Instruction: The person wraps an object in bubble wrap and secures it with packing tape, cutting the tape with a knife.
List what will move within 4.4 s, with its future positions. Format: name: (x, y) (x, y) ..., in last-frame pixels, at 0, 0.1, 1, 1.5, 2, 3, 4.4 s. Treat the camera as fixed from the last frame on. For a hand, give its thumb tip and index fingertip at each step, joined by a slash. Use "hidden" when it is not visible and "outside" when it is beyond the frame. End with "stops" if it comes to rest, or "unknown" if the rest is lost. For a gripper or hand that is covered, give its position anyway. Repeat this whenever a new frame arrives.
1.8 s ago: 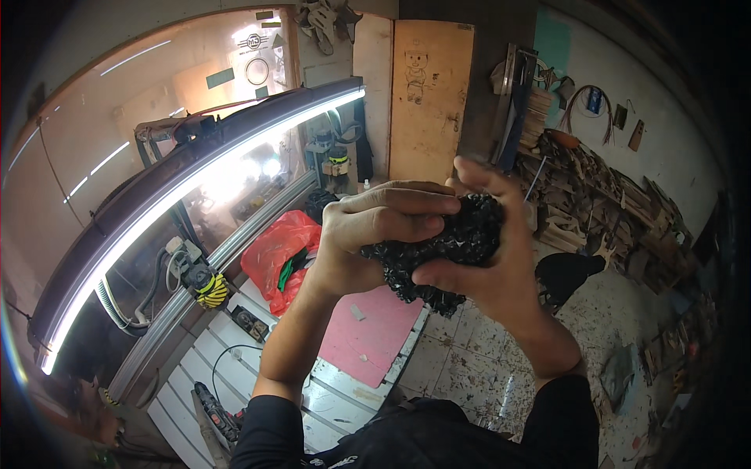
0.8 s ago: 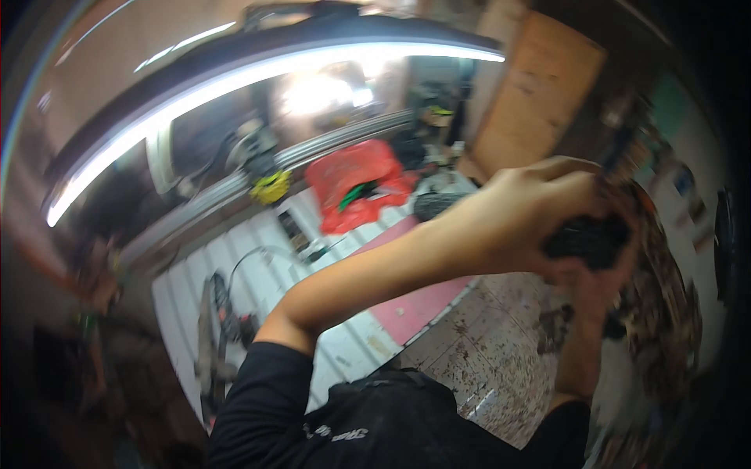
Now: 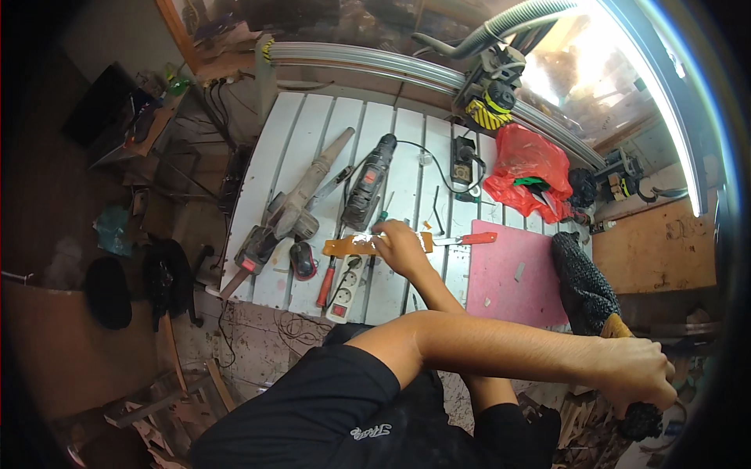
guitar-shaped object in black bubble wrap: (596, 311) (594, 309) (592, 307) (591, 306) (643, 404) (631, 406) (621, 388)
roll of brown packing tape: (421, 242) (421, 242) (418, 243) (386, 248) (447, 345) (529, 457) (534, 450)
left hand: (616, 423)/(649, 408) (611, 426)/(644, 411) (602, 430)/(636, 416) (600, 429)/(638, 416) (624, 406)/(664, 396) (604, 416)/(647, 397) (572, 421)/(617, 408)
right hand: (375, 242)/(375, 235) (347, 242)/(346, 235) (353, 248)/(349, 245) (374, 249)/(373, 245) (485, 327)/(494, 316) unknown

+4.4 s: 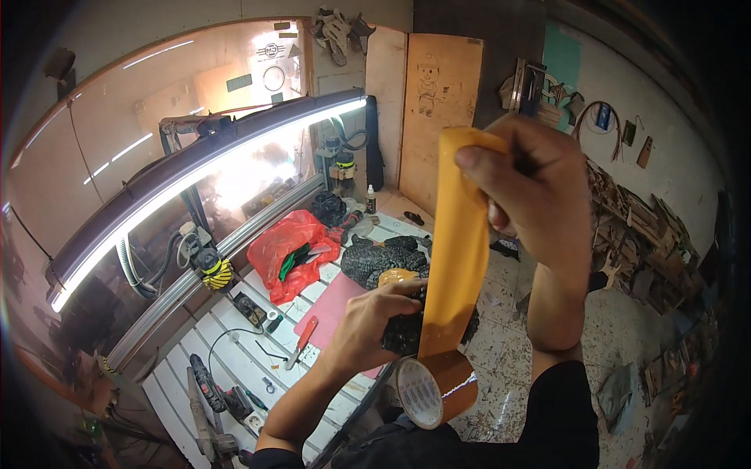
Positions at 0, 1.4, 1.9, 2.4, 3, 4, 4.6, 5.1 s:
guitar-shaped object in black bubble wrap: (399, 287) (431, 210) (437, 191) (423, 162) (420, 156) (412, 153) (406, 163) (414, 167)
roll of brown packing tape: (437, 389) (472, 275) (440, 282) (422, 235) (424, 228) (400, 241) (397, 252) (403, 253)
left hand: (421, 345)/(408, 301) (435, 232)/(426, 180) (437, 210)/(424, 161) (425, 195)/(416, 130) (440, 186)/(421, 149) (422, 206)/(406, 178) (423, 210)/(413, 178) (414, 220)/(406, 194)
right hand: (458, 157)/(473, 173) (474, 278)/(479, 226) (452, 262)/(458, 242) (430, 200)/(427, 186) (424, 233)/(435, 203) (412, 212)/(422, 199) (405, 218)/(412, 208) (420, 256)/(437, 235)

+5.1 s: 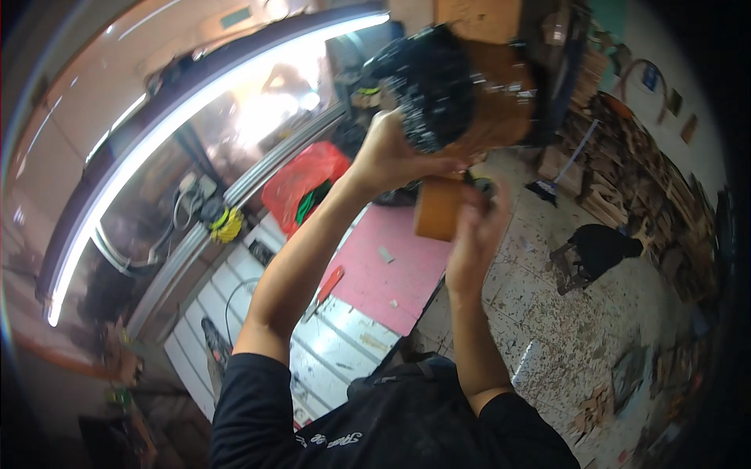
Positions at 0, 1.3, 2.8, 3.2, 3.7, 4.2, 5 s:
guitar-shaped object in black bubble wrap: (458, 94) (476, 114) (458, 102) (469, 100) (458, 126) (458, 137) (428, 189)
roll of brown packing tape: (440, 209) (431, 220) (436, 216) (446, 210) (442, 229) (396, 262) hidden
red-handled knife: (326, 288) (490, 229) (492, 198) (413, 293) (382, 268) stops
left hand: (457, 167)/(446, 130) (451, 182)/(455, 159) (451, 175)/(451, 151) (464, 168)/(459, 140) (439, 191)/(448, 159) (427, 195)/(437, 170) (401, 199)/(413, 175)
right hand: (462, 215)/(486, 187) (530, 279)/(526, 233) (509, 229)/(498, 191) (418, 300)/(414, 292) (468, 196)/(479, 187) (396, 258)/(411, 235) (460, 249)/(526, 131)

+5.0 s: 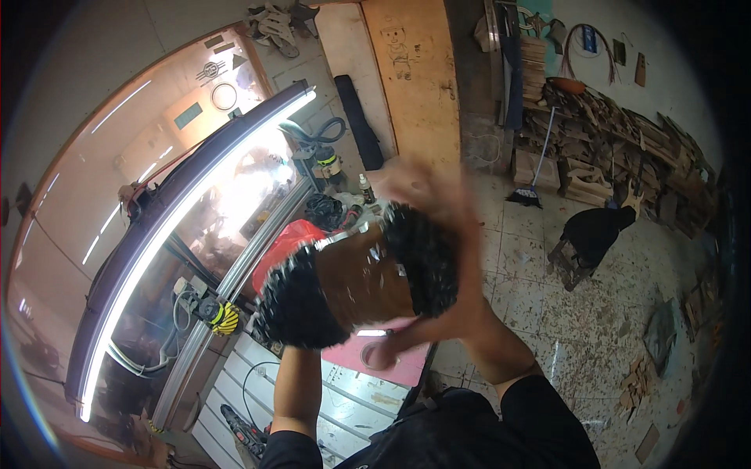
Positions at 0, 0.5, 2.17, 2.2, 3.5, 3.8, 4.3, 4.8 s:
guitar-shaped object in black bubble wrap: (358, 279) (339, 329) (348, 367) stops
roll of brown packing tape: hidden hidden (296, 311) (296, 311) (304, 306) (306, 306) (311, 314) (316, 308)
left hand: (356, 279)/(360, 254) (354, 319)/(363, 298) (295, 332)/(272, 314) (298, 331)/(275, 314) (295, 332)/(288, 326) (296, 335)/(290, 332) (303, 336)/(296, 333) (311, 332)/(303, 325)
right hand: (388, 331)/(428, 202) (421, 332)/(416, 269) (318, 325)/(314, 314) (317, 325)/(314, 312) (323, 326)/(320, 312) stops

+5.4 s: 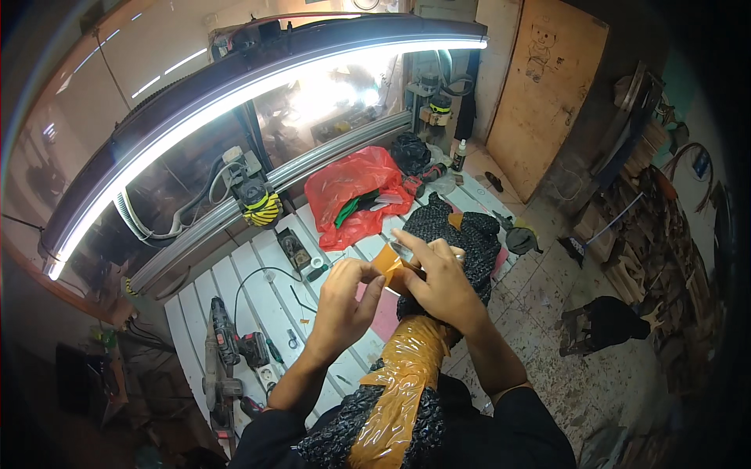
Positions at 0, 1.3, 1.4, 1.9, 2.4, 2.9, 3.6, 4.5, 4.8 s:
guitar-shaped object in black bubble wrap: (419, 340) (537, 178) (544, 160) (532, 231) (521, 249) (595, 194) (515, 358) (359, 385) (346, 461)
roll of brown packing tape: (401, 265) (666, 185) hidden (599, 241) (578, 247) (535, 378) outside outside outside
left hand: (381, 281)/(374, 278) (552, 186)/(506, 106) (570, 165)/(500, 73) (588, 137)/(523, 71) (544, 128)/(543, 119) (511, 215)/(508, 185) (466, 361)/(426, 331) (253, 417)/(251, 359) outside/(255, 426)
right hand: (402, 270)/(403, 253) (687, 183)/(680, 168) unknown

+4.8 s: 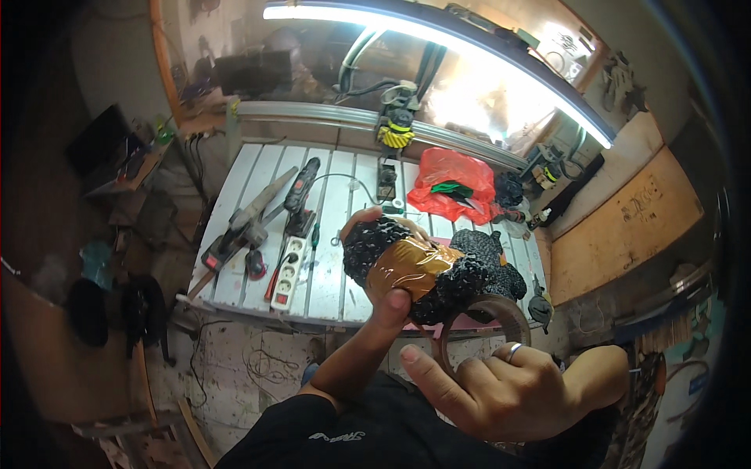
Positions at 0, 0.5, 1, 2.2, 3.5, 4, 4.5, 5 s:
guitar-shaped object in black bubble wrap: (420, 270) (382, 269) (327, 282) (396, 272) (379, 244) (400, 285) (411, 294) (406, 293)
roll of brown packing tape: (481, 334) (467, 242) (353, 223) (367, 247) (328, 303) (296, 347) (317, 354) (313, 352)
left hand: (396, 297)/(364, 201) (347, 300)/(337, 224) (302, 308)/(301, 247) (340, 239)/(339, 239) (344, 315)/(339, 303) (325, 355)/(304, 332) (325, 354)/(320, 348) (321, 360)/(319, 355)
right hand: (448, 378)/(412, 354) (442, 306)/(408, 274) (365, 284)/(369, 212) (355, 304)/(371, 262) (344, 263)/(357, 224) (338, 322)/(318, 275) (344, 328)/(331, 295) (346, 323)/(333, 299)

